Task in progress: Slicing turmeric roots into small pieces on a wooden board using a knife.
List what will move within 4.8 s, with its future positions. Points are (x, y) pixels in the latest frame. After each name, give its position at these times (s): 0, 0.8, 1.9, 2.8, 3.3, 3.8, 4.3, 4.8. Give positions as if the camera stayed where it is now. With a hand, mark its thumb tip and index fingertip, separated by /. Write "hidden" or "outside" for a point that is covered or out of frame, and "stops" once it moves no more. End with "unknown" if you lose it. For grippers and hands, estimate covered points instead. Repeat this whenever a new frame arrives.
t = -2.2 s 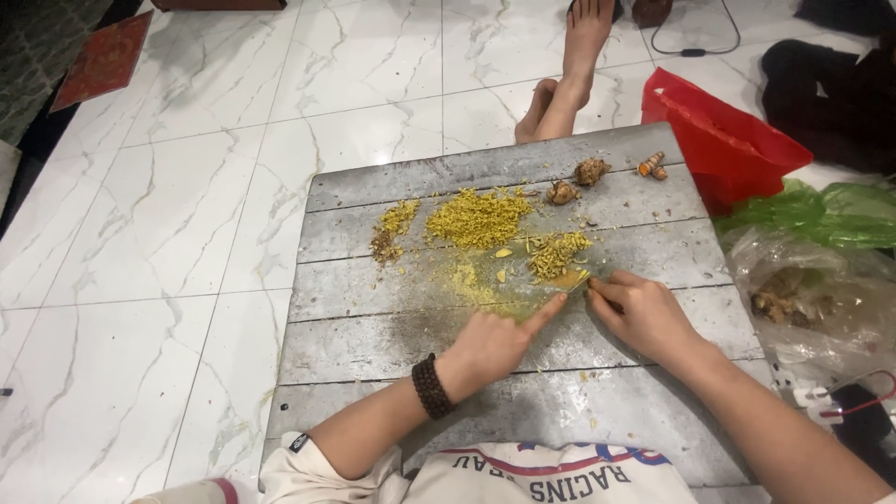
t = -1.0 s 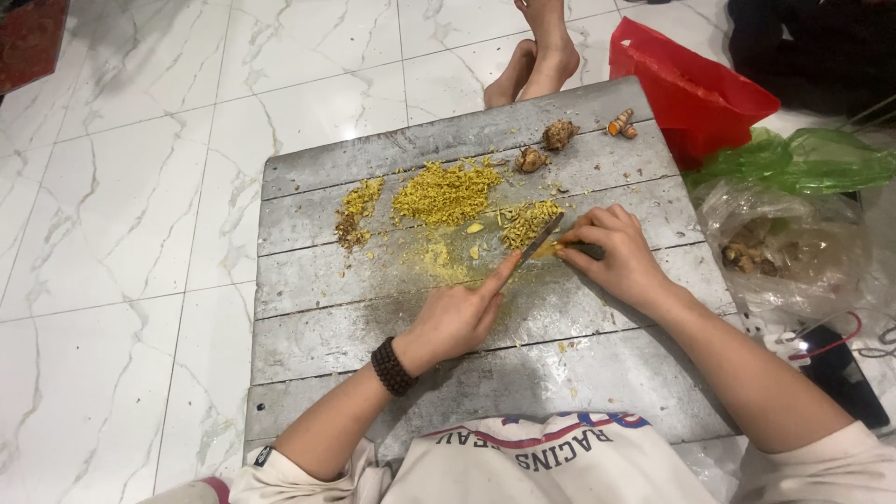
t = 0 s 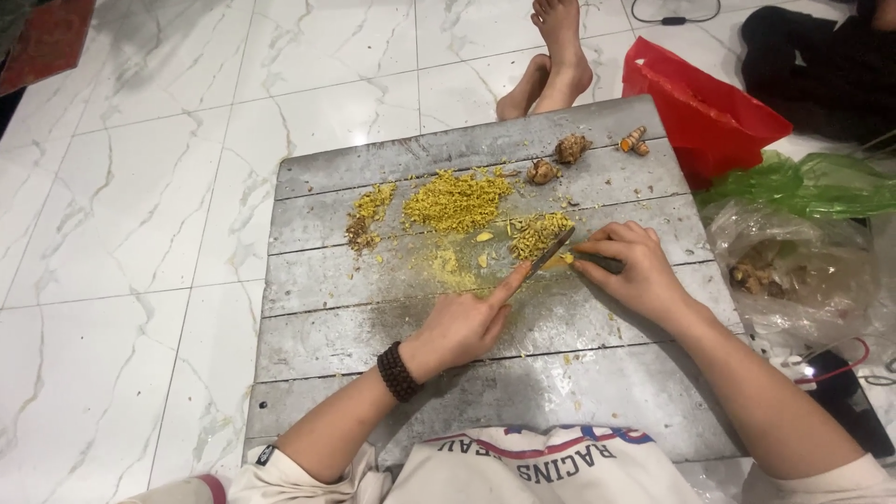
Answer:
knife with yellow handle: (532, 269) (541, 274) (541, 271) (552, 277) (551, 275) (552, 271) (553, 276) (556, 278)
small turmeric root piece: (574, 258) (580, 263) (583, 261) (594, 263) stops
left hand: (507, 311)/(528, 265) (512, 314)/(535, 271) (507, 312)/(533, 270) (508, 326)/(551, 283) (509, 322)/(544, 277) (513, 321)/(547, 274) (513, 321)/(546, 276) (514, 332)/(549, 282)

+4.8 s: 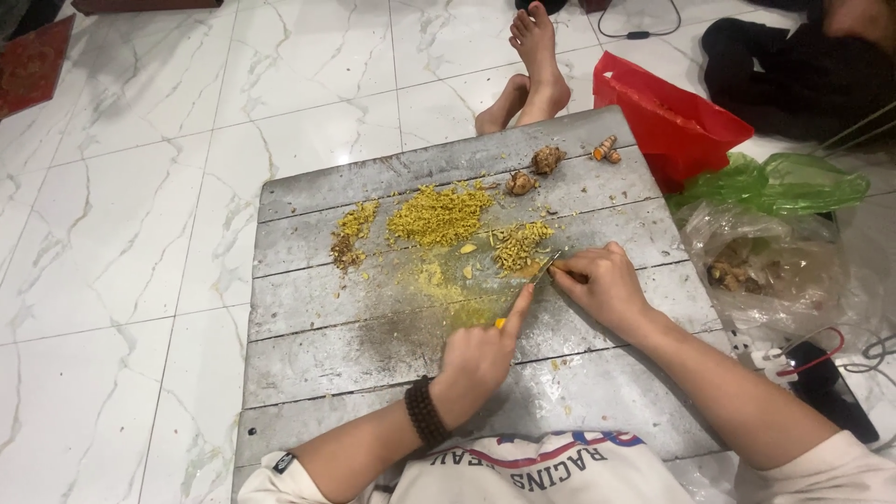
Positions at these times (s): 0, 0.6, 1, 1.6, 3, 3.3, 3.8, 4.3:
knife with yellow handle: (532, 284) (523, 280) (520, 279) (511, 273) (515, 227) (535, 230) (511, 276) (515, 278)
small turmeric root piece: (567, 270) (565, 267) (582, 260) hidden hidden hidden hidden hidden
thin oval yellow turmeric slice: (468, 249) (468, 249) (468, 249) (468, 249) (529, 269) (536, 273) (566, 262) (541, 278)
left hand: (493, 340)/(525, 289) (492, 326)/(520, 281) (486, 334)/(520, 284) (480, 327)/(507, 274) (514, 264)/(513, 266) (531, 281)/(531, 275) (487, 329)/(510, 280) (489, 322)/(509, 273)
right hand: (555, 273)/(553, 268) (553, 270)/(552, 266) (565, 259)/(565, 256) (538, 287)/(531, 261) (549, 279)/(544, 261) (545, 282)/(536, 267) (573, 266)/(571, 250) (554, 277)/(555, 267)

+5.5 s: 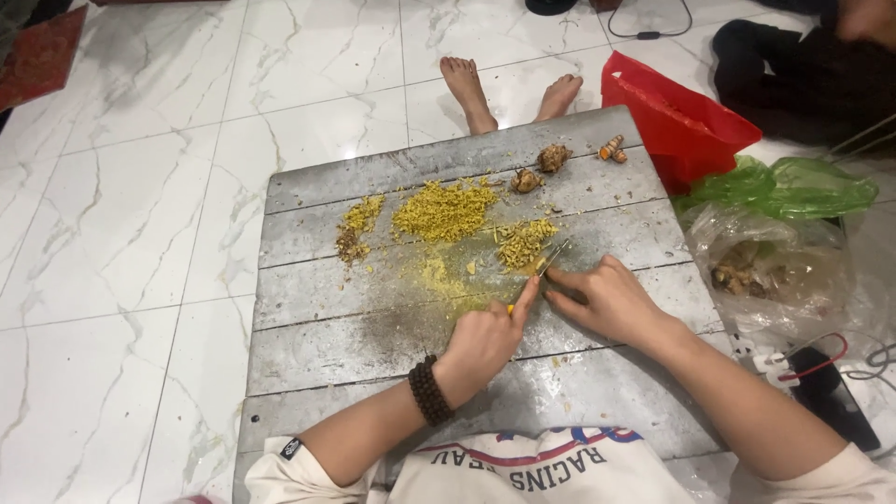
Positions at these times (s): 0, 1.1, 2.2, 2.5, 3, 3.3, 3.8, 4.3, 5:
knife with yellow handle: (538, 274) (526, 290) (534, 274) (533, 274) (535, 288) (534, 286) (526, 305) (532, 285) (537, 285)
left hand: (503, 318)/(534, 277) (489, 342)/(519, 290) (491, 318)/(529, 279) (492, 319)/(527, 277) (503, 337)/(528, 286) (505, 336)/(527, 286) (502, 351)/(523, 306) (511, 339)/(525, 282) (501, 344)/(530, 295)
right hand: (552, 300)/(547, 277) (560, 288)/(555, 271) (565, 278)/(561, 264) (566, 278)/(562, 264) (562, 285)/(558, 265) (554, 289)/(556, 267) stops

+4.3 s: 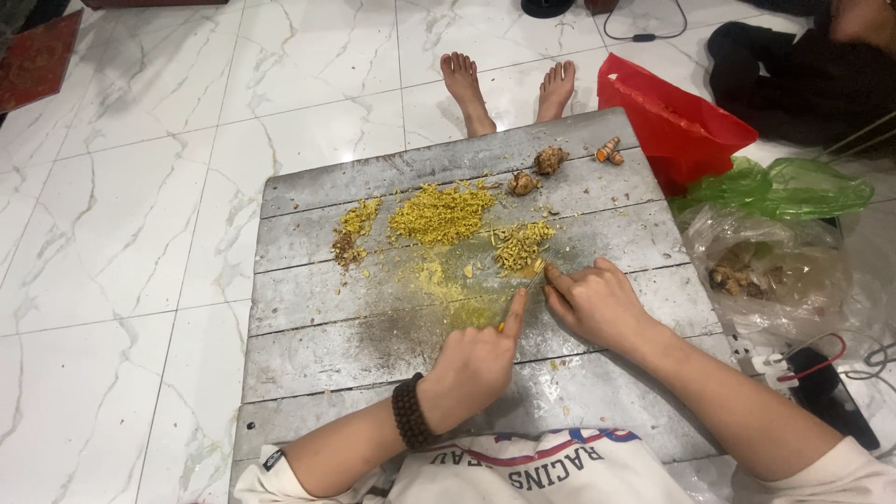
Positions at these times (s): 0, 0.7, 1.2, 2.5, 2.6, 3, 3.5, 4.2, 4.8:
knife with yellow handle: (525, 287) (530, 287) (491, 300) (518, 294) (523, 294) (518, 301) (526, 286) (532, 283) (517, 281)
left hand: (504, 341)/(518, 284) (494, 346)/(523, 297) (442, 335)/(481, 295) (479, 339)/(513, 299) (486, 340)/(517, 302) (493, 338)/(515, 301) (493, 338)/(519, 295) (499, 338)/(526, 291) (484, 336)/(515, 284)

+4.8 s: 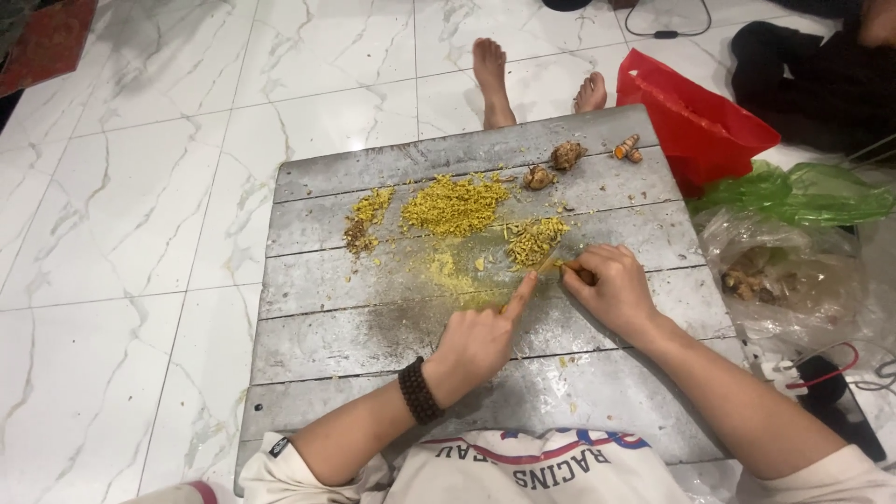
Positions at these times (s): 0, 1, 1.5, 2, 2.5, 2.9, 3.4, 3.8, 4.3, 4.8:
knife with yellow handle: (536, 273) (546, 278) (535, 267) (542, 280) (547, 281) (539, 280) (549, 282) (546, 275) (554, 277) (543, 281)
left hand: (500, 327)/(534, 276) (506, 323)/(540, 282) (501, 313)/(529, 275) (502, 323)/(537, 287) (506, 329)/(541, 290) (500, 324)/(533, 288) (511, 325)/(544, 286) (505, 319)/(539, 278) (515, 307)/(546, 277) (502, 325)/(534, 285)

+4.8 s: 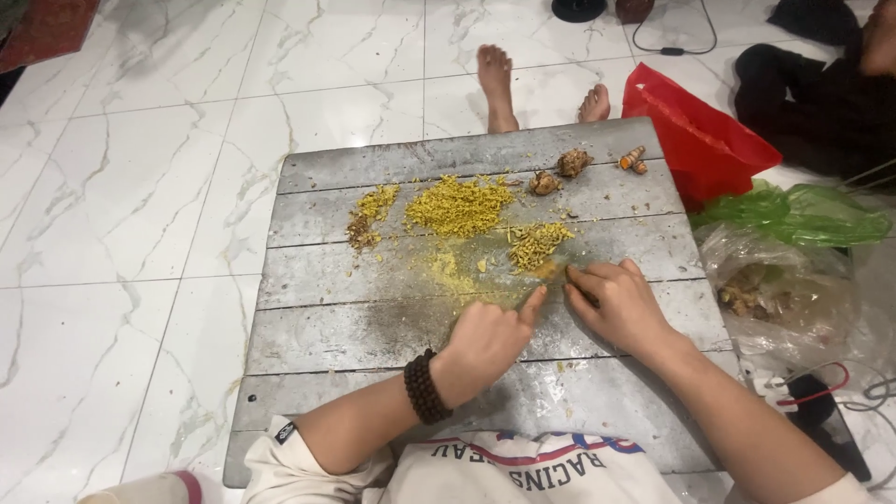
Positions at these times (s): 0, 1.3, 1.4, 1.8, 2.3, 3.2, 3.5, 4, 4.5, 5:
knife with yellow handle: (546, 286) (540, 275) (540, 276) (539, 279) (528, 294) (536, 282) (537, 277) (537, 264) (508, 224) (527, 208)
left hand: (504, 328)/(537, 290) (502, 323)/(532, 285) (503, 323)/(533, 285) (510, 328)/(532, 289) (513, 326)/(527, 292) (513, 328)/(531, 286) (509, 325)/(532, 282) (508, 306)/(528, 266) (485, 267)/(497, 214) (512, 239)/(503, 237)
right hand: (568, 289)/(569, 278) (575, 283)/(568, 276) (574, 282)/(567, 274) (556, 263)/(533, 252) (483, 267)/(477, 260) (497, 252)/(491, 250) (551, 249)/(543, 243) (578, 274)/(565, 268) stops

